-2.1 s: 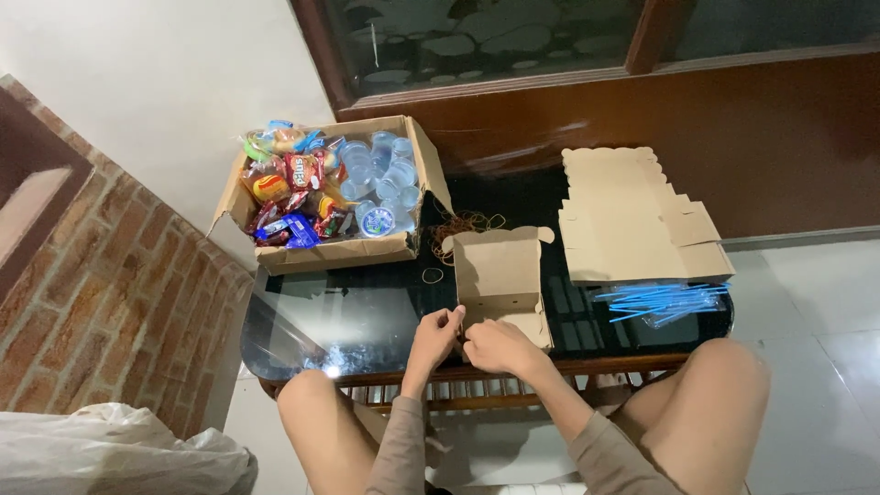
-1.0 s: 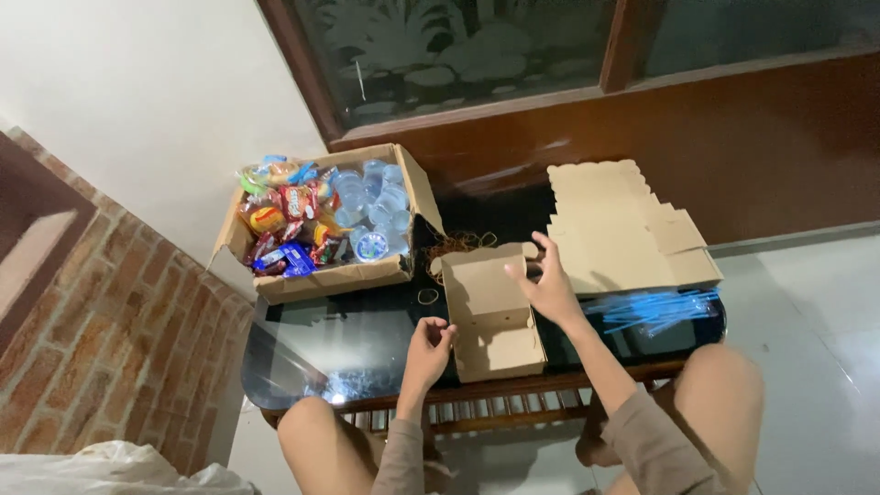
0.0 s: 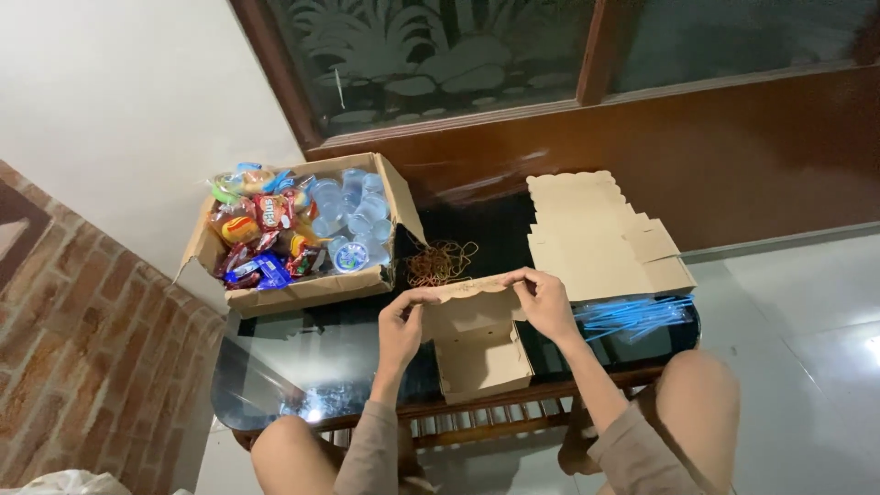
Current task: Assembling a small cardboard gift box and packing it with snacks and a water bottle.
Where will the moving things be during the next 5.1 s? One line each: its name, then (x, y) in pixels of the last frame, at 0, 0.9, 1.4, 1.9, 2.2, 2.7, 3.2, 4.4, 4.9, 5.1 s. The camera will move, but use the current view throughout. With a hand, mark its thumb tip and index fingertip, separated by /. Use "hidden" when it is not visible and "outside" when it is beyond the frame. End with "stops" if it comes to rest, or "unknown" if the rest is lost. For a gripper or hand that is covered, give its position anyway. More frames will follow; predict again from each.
left hand: (420, 299)/(438, 299) (436, 310)/(441, 305) (460, 323)/(464, 316) (455, 317)/(459, 315) (475, 309)/(477, 306) (483, 313)/(492, 307) (420, 315)/(425, 309) (426, 309)/(417, 315) (426, 304)/(427, 292) (427, 305)/(426, 289)
right hand: (518, 282)/(499, 282) (500, 292)/(498, 289) (471, 317)/(469, 316) (518, 303)/(513, 303) (518, 302)/(512, 304) (514, 303)/(507, 306) (516, 301)/(511, 303) (511, 278)/(519, 290) (501, 288)/(499, 288) (500, 291)/(501, 277)

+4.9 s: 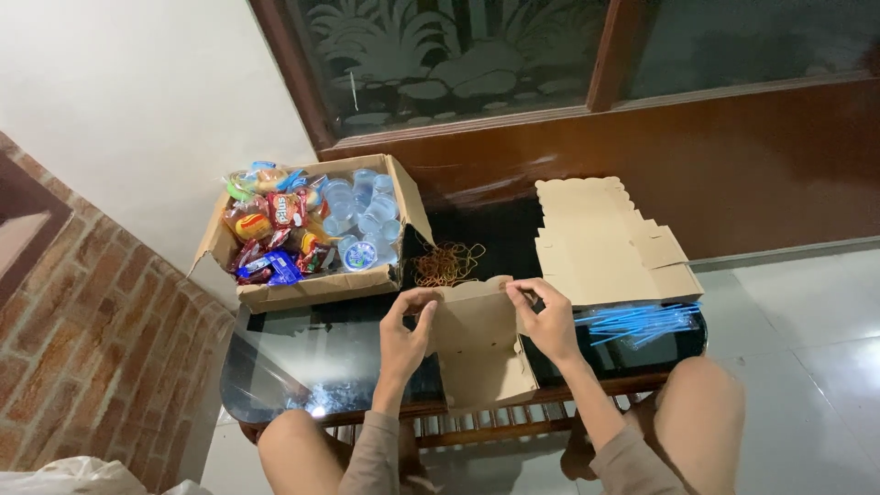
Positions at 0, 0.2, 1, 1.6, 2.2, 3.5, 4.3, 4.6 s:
right hand: (509, 289)/(506, 289) (508, 291)/(509, 278) (523, 303)/(507, 288) (512, 291)/(511, 279) (510, 297)/(505, 290) stops

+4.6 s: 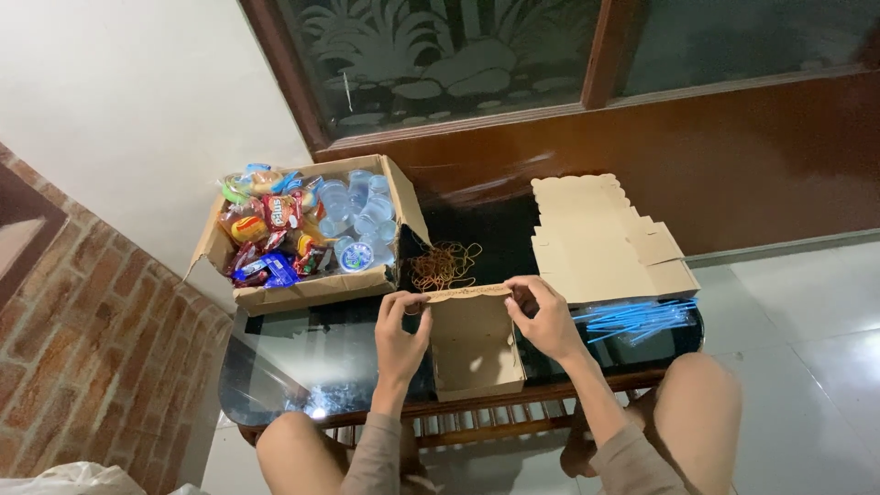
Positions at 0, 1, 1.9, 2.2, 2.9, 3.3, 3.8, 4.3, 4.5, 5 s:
small brown cardboard gift box: (474, 341) (470, 344) (465, 346) (459, 347) (458, 346) stops
left hand: (426, 309)/(427, 301) (521, 315)/(517, 310) (502, 315)/(509, 326) (503, 312)/(504, 316) (505, 314)/(506, 329) (509, 317)/(507, 329) (506, 313)/(509, 322) (506, 320)/(507, 321) (507, 320)/(508, 320) (499, 316)/(505, 315)
right hand: (511, 299)/(505, 287) (519, 312)/(510, 290) (521, 307)/(512, 306) (515, 308)/(506, 313) (512, 309)/(508, 315) (512, 312)/(507, 315) (517, 313)/(511, 312) (512, 316)/(506, 316) (513, 315)/(507, 318) (509, 309)/(497, 297)

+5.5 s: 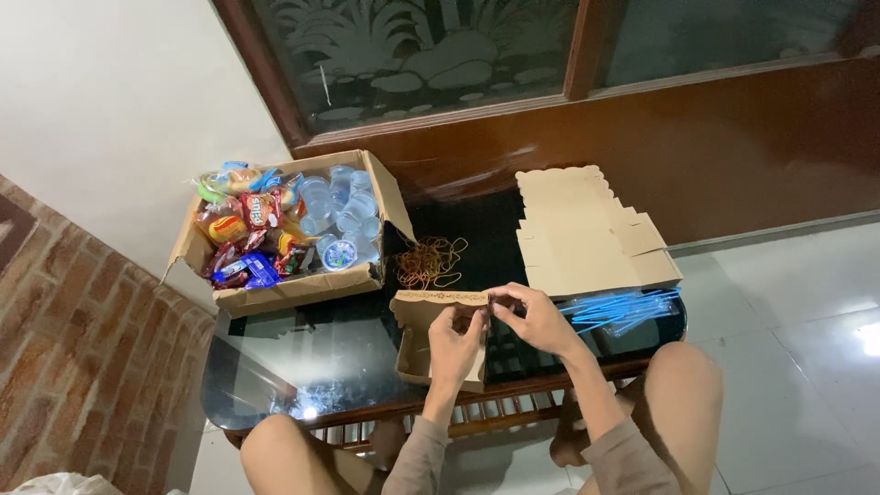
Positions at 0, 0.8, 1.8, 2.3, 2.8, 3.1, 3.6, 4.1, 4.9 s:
small brown cardboard gift box: (439, 340) (437, 337) (443, 339) (450, 343) (463, 337) (464, 339) (466, 340) (469, 341) (475, 341)
left hand: (484, 309)/(485, 309) (487, 312)/(486, 315) (490, 314)/(491, 304) (447, 295)/(459, 311) (411, 324)/(403, 331) (419, 326)/(410, 313) (427, 325)/(416, 322) (420, 328)/(419, 315) (428, 329)/(424, 311)
right hand: (491, 306)/(482, 295) (488, 311)/(480, 302) (490, 317)/(483, 303) (493, 308)/(485, 306) (507, 299)/(491, 288) (504, 305)/(492, 294) (449, 333)/(461, 347) (416, 354)/(415, 327) (419, 327)/(426, 334)

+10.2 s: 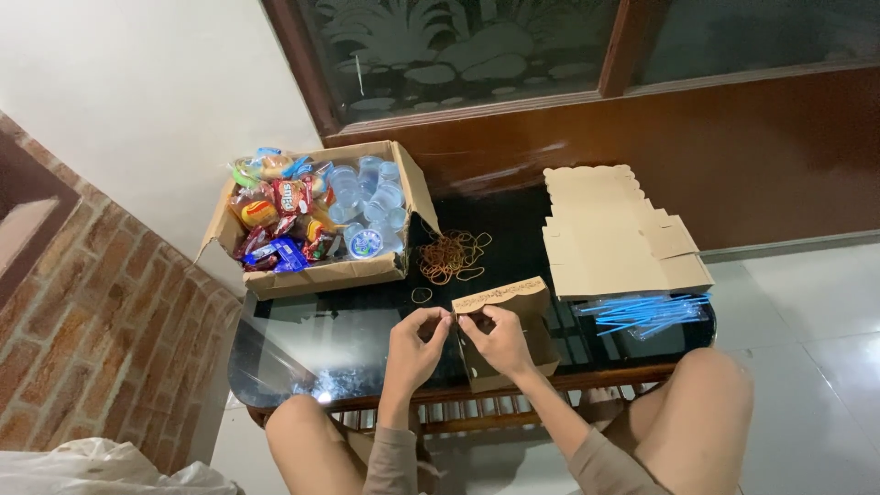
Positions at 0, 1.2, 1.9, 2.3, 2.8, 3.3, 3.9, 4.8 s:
small brown cardboard gift box: (506, 333) (498, 305) (496, 304) (496, 303) (495, 305) (491, 304) (484, 307) (484, 322)
left hand: (448, 320)/(452, 317) (453, 319)/(453, 303) (449, 315)/(451, 305) (459, 313)/(453, 306) (459, 310)/(458, 308) (466, 318)/(461, 317) (462, 326)/(455, 333) (463, 335)/(466, 330)
right hand: (449, 311)/(470, 334) (455, 311)/(457, 324) (453, 310)/(454, 322) (462, 314)/(460, 321) (458, 324)/(459, 330) (464, 329)/(461, 335) (480, 335)/(469, 305) (477, 327)/(465, 321)

